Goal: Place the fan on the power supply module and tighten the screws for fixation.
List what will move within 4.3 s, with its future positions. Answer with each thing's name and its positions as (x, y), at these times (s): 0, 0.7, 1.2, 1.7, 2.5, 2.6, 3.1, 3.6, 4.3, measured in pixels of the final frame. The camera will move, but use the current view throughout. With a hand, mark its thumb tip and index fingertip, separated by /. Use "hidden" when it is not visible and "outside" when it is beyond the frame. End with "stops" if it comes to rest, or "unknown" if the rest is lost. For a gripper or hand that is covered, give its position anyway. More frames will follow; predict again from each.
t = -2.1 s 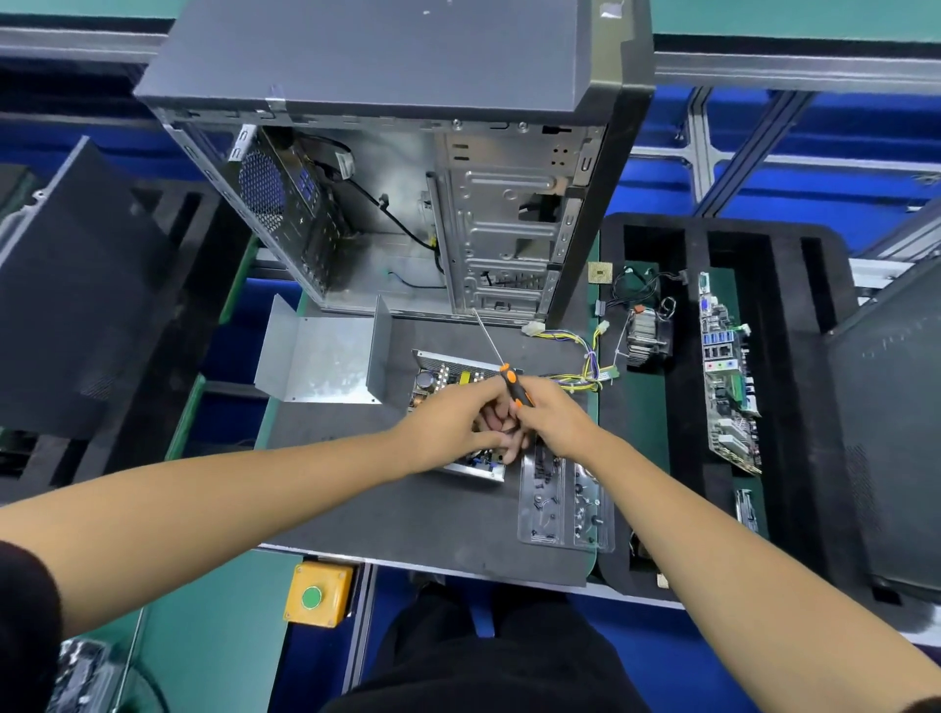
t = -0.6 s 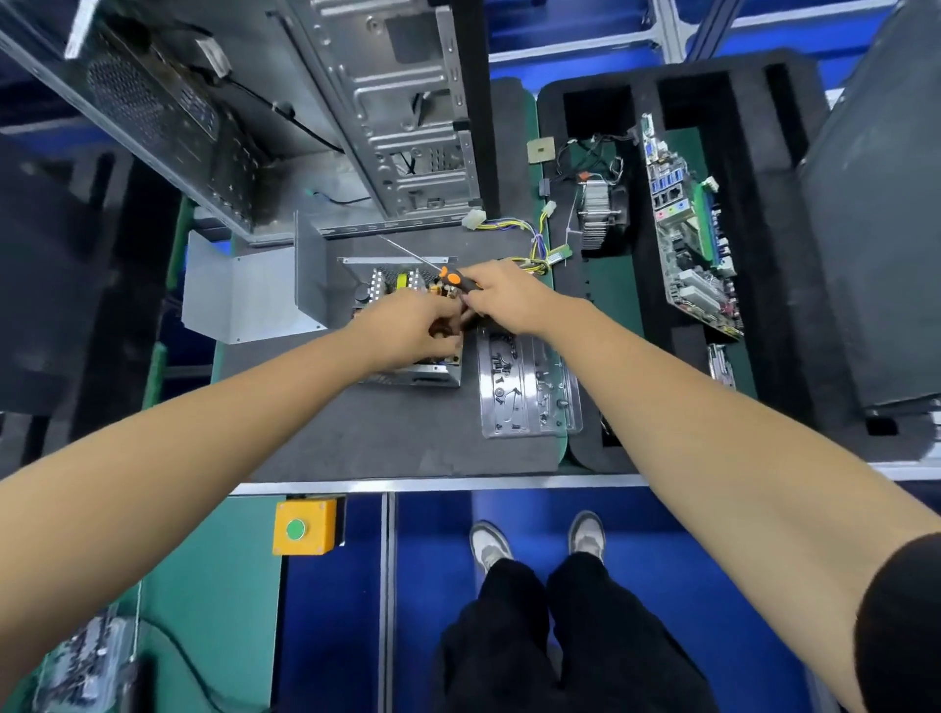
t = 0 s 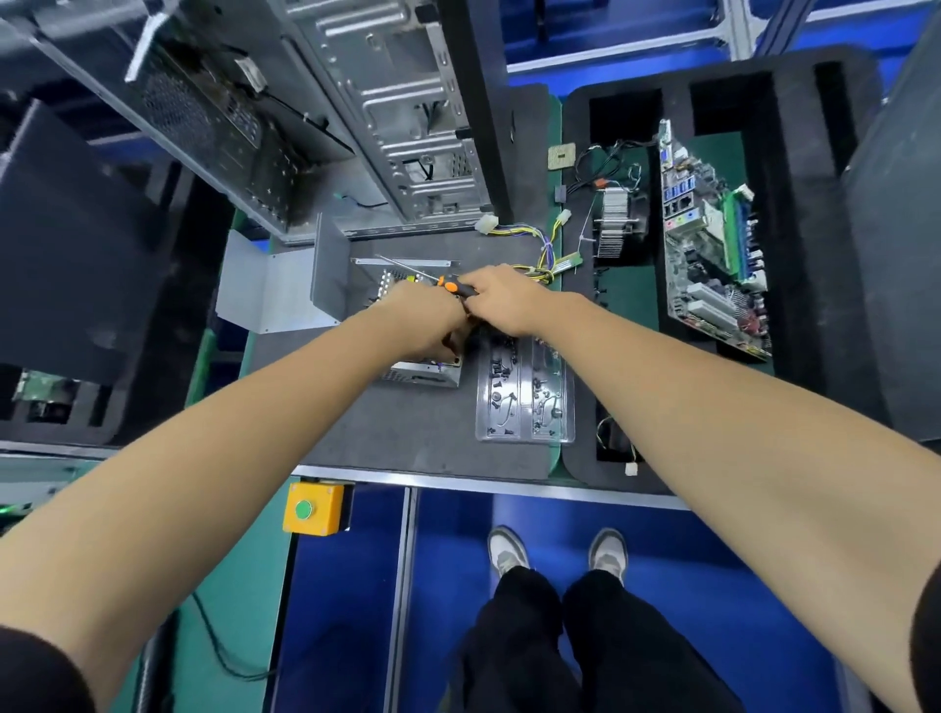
left hand: (450, 350)/(446, 345) (448, 349)/(452, 345) (444, 369)/(451, 334) (442, 334)/(440, 320) (437, 327)/(439, 333) (437, 345)/(438, 342) (431, 332)/(447, 323) (418, 334)/(428, 339) (434, 327)/(447, 325)
right hand: (480, 304)/(481, 304) (482, 306)/(487, 306) (474, 310)/(483, 309) (474, 318)/(481, 317) (473, 312)/(483, 316) (477, 315)/(482, 317) (482, 320)/(479, 320) (482, 324)/(472, 327) (482, 319)/(483, 317)

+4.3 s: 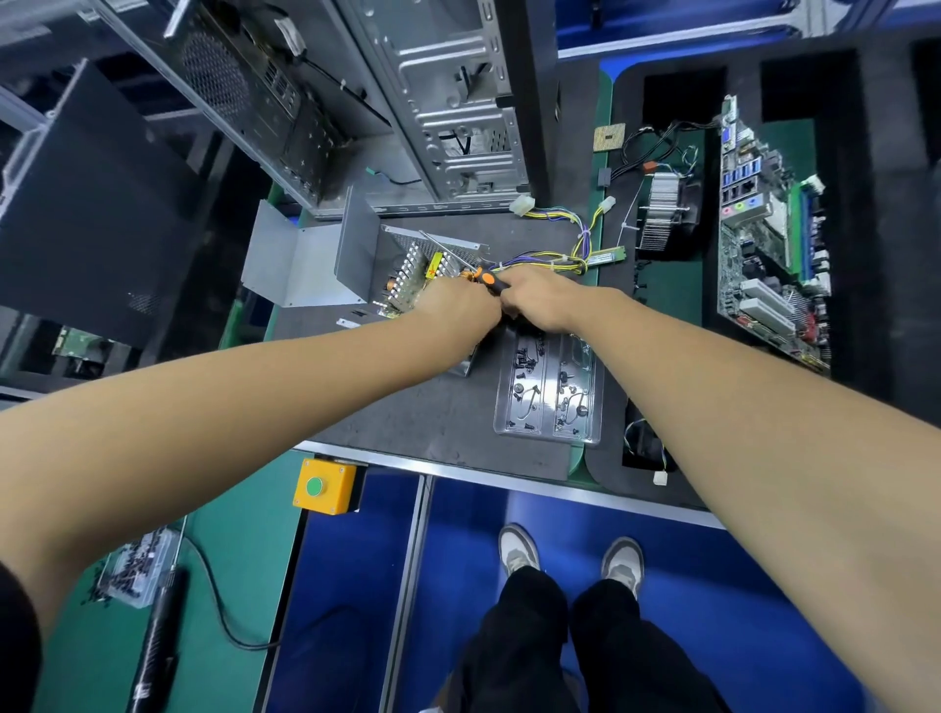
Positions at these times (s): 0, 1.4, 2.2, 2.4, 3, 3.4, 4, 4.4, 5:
orange and black screwdriver: (482, 276) (480, 273) (430, 251) (439, 194) (430, 161) (429, 161) (429, 170) stops
metal power supply module with fan grille: (429, 298) (416, 293) (390, 296) (385, 294) (401, 265) stops
left hand: (459, 310)/(472, 309) (484, 339)/(488, 313) (375, 312)/(386, 297) (377, 248)/(395, 255) (404, 208)/(419, 230) (409, 209)/(429, 220) (404, 206)/(413, 230) (404, 205)/(421, 235) (402, 196)/(422, 219)
right hand: (510, 305)/(511, 302) (503, 309)/(502, 309) (444, 280)/(438, 294) (448, 230)/(454, 245) (440, 179)/(432, 206) (441, 184)/(437, 205) (439, 182)/(446, 206) stops

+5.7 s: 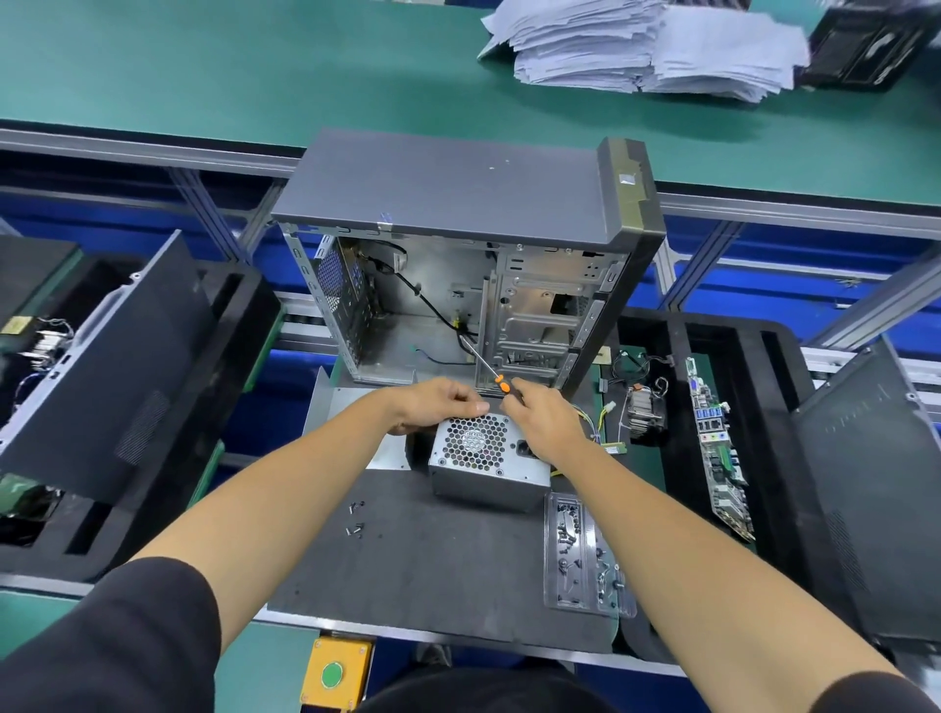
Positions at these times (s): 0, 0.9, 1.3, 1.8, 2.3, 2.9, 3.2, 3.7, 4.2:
orange and black screwdriver: (501, 382) (503, 380) (501, 380) (506, 378) (511, 372) (558, 386) (555, 384) (555, 378) (545, 363)
small silver screw: (353, 509) (353, 509) (355, 509) (462, 420) (474, 404) (486, 388) (492, 393) (492, 395) (499, 400)
left hand: (490, 408)/(481, 418) (355, 512)/(338, 502) (357, 514)/(341, 512) (464, 424)/(459, 423) (510, 411)/(500, 400) (488, 395)/(480, 385) (493, 397)/(490, 395) (493, 394)/(489, 395) (497, 402)/(497, 400)
right hand: (508, 400)/(518, 413) (505, 401)/(518, 410) (506, 402)/(517, 410) (513, 392)/(511, 410) (518, 393)/(512, 405) (585, 393)/(588, 378) (587, 391)/(584, 374) (583, 381)/(581, 366) (554, 359)/(550, 352)

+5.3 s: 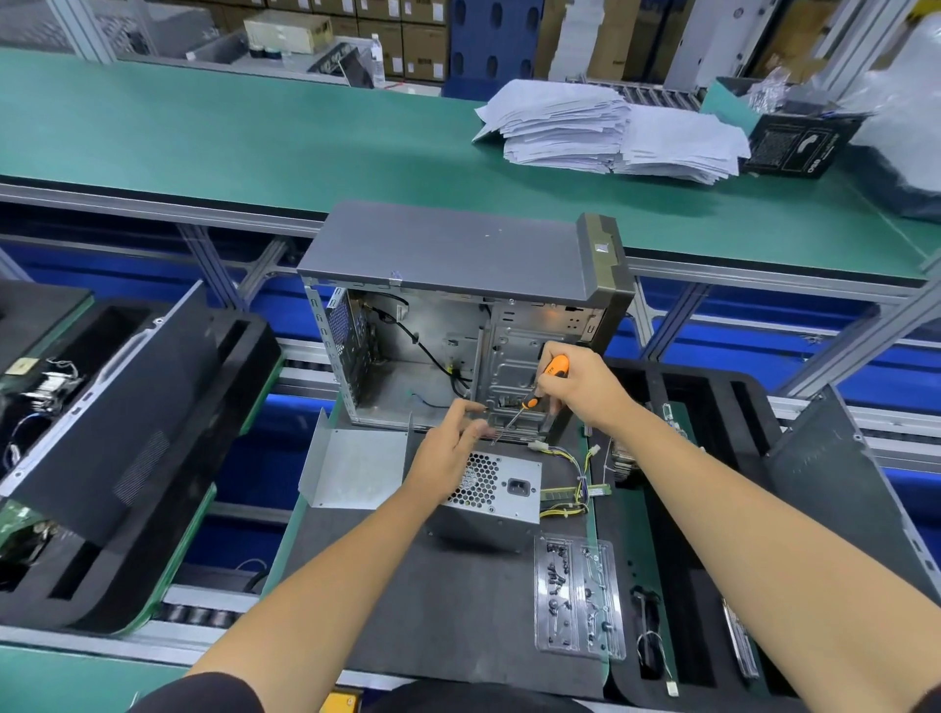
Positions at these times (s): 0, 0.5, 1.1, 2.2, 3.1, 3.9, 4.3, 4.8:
orange and black screwdriver: (537, 397) (550, 402) (538, 404) (513, 403) (500, 419) stops
left hand: (482, 418)/(485, 412) (509, 435)/(475, 457) (508, 434)/(473, 460) (508, 431)/(475, 461) (499, 432)/(481, 456) (497, 431)/(479, 458) (484, 441)/(479, 457) (488, 436)/(478, 455)
right hand: (541, 383)/(545, 384) (550, 387)/(553, 387) (541, 390)/(542, 387) (512, 380)/(504, 371) (504, 397)/(498, 392) (507, 397)/(501, 390) (504, 402)/(497, 394) (495, 392)/(492, 385)

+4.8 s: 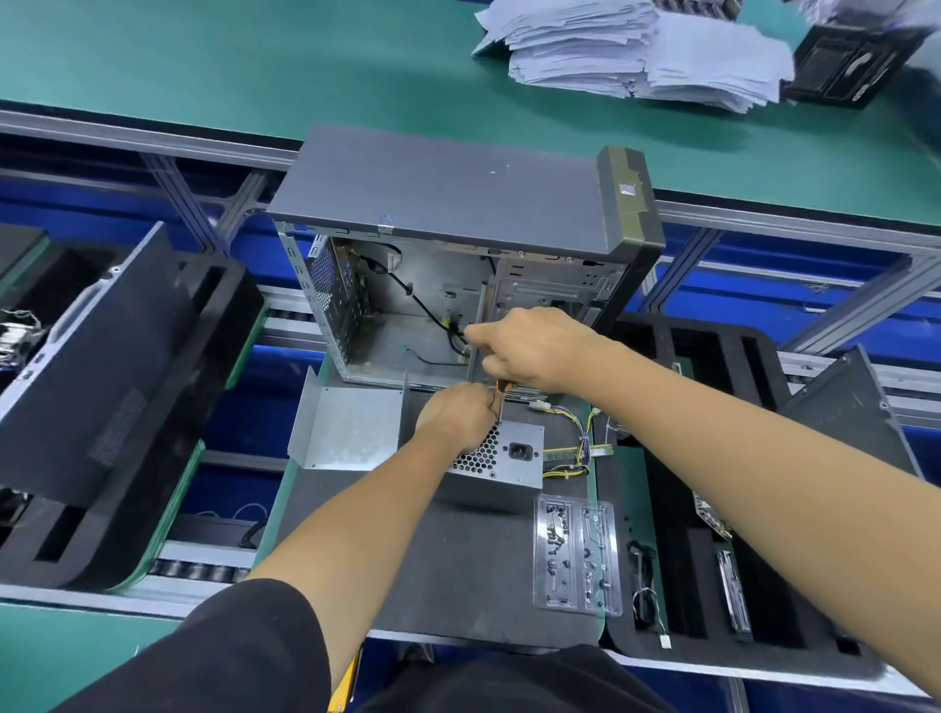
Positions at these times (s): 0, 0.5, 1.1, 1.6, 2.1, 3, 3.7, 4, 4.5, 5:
orange and black screwdriver: (501, 387) (500, 389) (499, 385) (499, 384) (511, 385) (502, 392) (511, 409) (497, 393) (487, 398) (493, 414)
small silver screw: hidden hidden hidden hidden hidden hidden (346, 520) (342, 523) (336, 528) (425, 471)
left hand: (489, 398)/(478, 419) (484, 401)/(481, 417) (489, 396)/(479, 417) (492, 395)/(480, 415) (495, 391)/(480, 419) (490, 398)/(482, 413) (424, 406)/(420, 417) (339, 544)/(334, 527) (330, 529)/(328, 531) (416, 471)/(427, 474)
right hand: (500, 356)/(496, 349) (488, 362)/(484, 349) (510, 366)/(480, 353) (508, 367)/(485, 357) (535, 367)/(515, 361) (511, 374)/(501, 371) (512, 390)/(525, 386) (491, 394)/(505, 389) (483, 384)/(498, 385) (502, 389)/(511, 388)

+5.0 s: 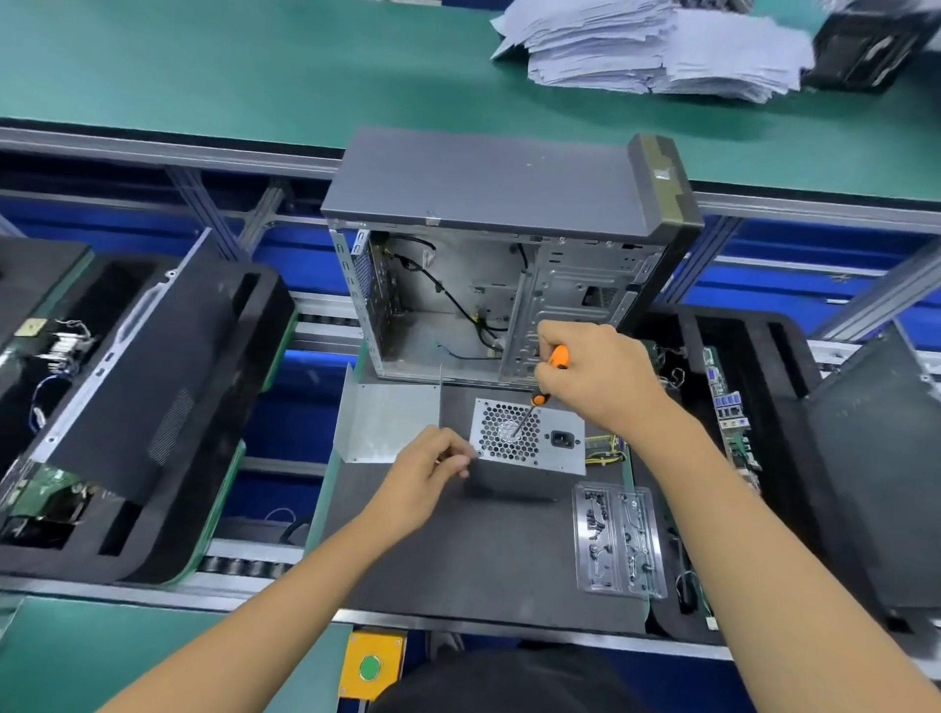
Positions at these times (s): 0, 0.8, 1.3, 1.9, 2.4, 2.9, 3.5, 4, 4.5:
orange and black screwdriver: (541, 395) (536, 402) (550, 408) (558, 409) (554, 410) (555, 411) (550, 414) (544, 414) (557, 422)
small silver screw: (472, 456) (508, 448) (534, 455) (545, 460) (542, 460) (546, 461) (543, 461) (543, 462) hidden
left hand: (461, 458)/(472, 460) (511, 454)/(504, 447) (533, 459)/(526, 450) (549, 463)/(539, 454) (546, 466)/(537, 455) (538, 477)/(535, 442) (520, 478)/(533, 409) (524, 479)/(515, 429) (525, 479)/(546, 407)
right hand: (549, 370)/(558, 369) (541, 378)/(550, 374) (555, 396)/(560, 390) (554, 401)/(563, 396) (546, 404)/(554, 388) (545, 407)/(553, 394) (545, 401)/(553, 391) (546, 402)/(539, 391) (553, 403)/(548, 389)

